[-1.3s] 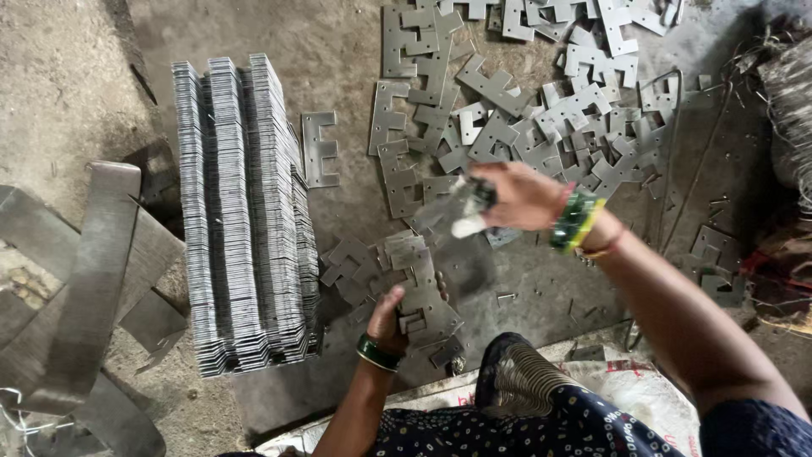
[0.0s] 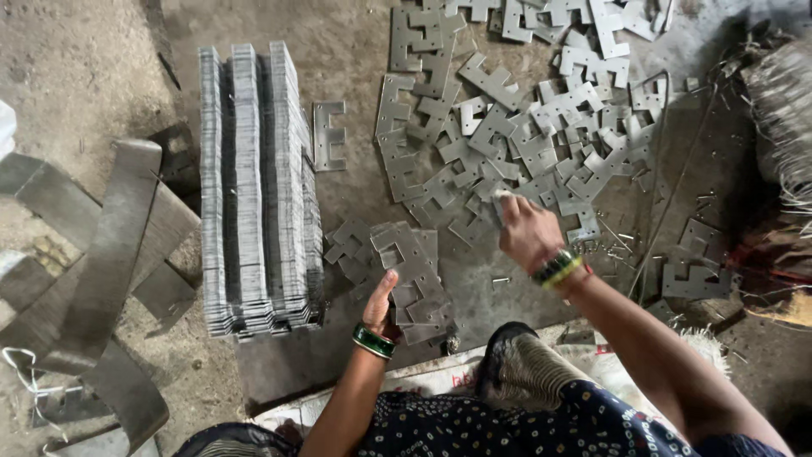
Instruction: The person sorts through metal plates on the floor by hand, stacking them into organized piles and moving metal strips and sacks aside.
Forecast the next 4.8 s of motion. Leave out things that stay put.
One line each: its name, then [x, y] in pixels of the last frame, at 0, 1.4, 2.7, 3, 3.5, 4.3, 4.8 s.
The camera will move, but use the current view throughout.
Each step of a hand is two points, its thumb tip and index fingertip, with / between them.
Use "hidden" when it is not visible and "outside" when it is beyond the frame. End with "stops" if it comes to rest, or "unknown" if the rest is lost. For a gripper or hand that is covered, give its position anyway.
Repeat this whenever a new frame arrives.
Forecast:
thick stack of E-shaped metal plates: [414, 282] [431, 294] [468, 281] [491, 287] [483, 279] [488, 240] [505, 231]
left hand: [391, 271]/[407, 267] [413, 276]/[434, 279] [460, 254]/[456, 248] [442, 249]/[470, 239] [455, 248]/[459, 240] [231, 337]/[230, 325] [232, 321]/[236, 310]
right hand: [513, 222]/[507, 200] [460, 269]/[468, 238] [488, 299]/[498, 263] [496, 299]/[524, 256] [492, 300]/[504, 257] [510, 277]/[511, 242] [517, 274]/[521, 250]

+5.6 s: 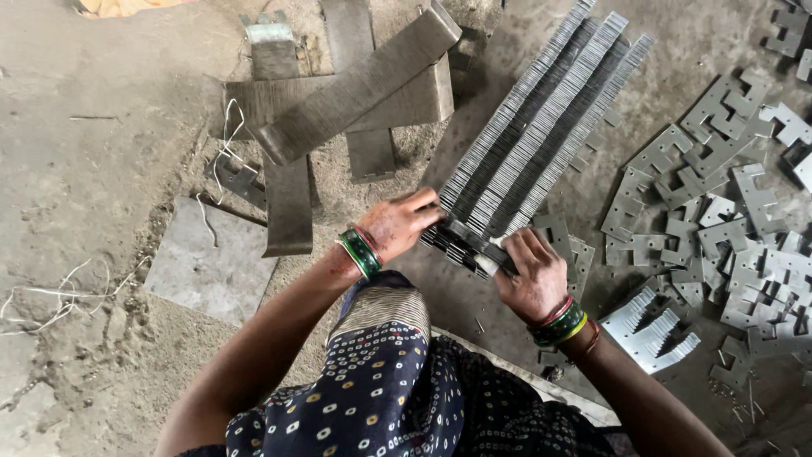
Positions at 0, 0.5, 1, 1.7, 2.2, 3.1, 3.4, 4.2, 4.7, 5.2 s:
thin bunch of E-shaped metal plates: [480, 248] [472, 251] [465, 247] [521, 193] [497, 210] [491, 222] [553, 222] [573, 224] [552, 221] [585, 291]
left hand: [420, 224]/[438, 214] [413, 220]/[440, 212] [428, 215]/[436, 210] [435, 215]/[429, 185] [441, 205]/[431, 179] [448, 205]/[438, 179] [447, 206]/[435, 180] [444, 208]/[438, 185] [437, 208]/[435, 188] [404, 218]/[404, 199]
right hand: [481, 261]/[502, 247] [478, 263]/[495, 250] [476, 268]/[481, 252] [608, 234]/[566, 214] [487, 243]/[507, 227] [496, 254]/[521, 220] [567, 273]/[549, 243] [524, 274]/[535, 257] [518, 264]/[528, 239] [587, 324]/[598, 297]

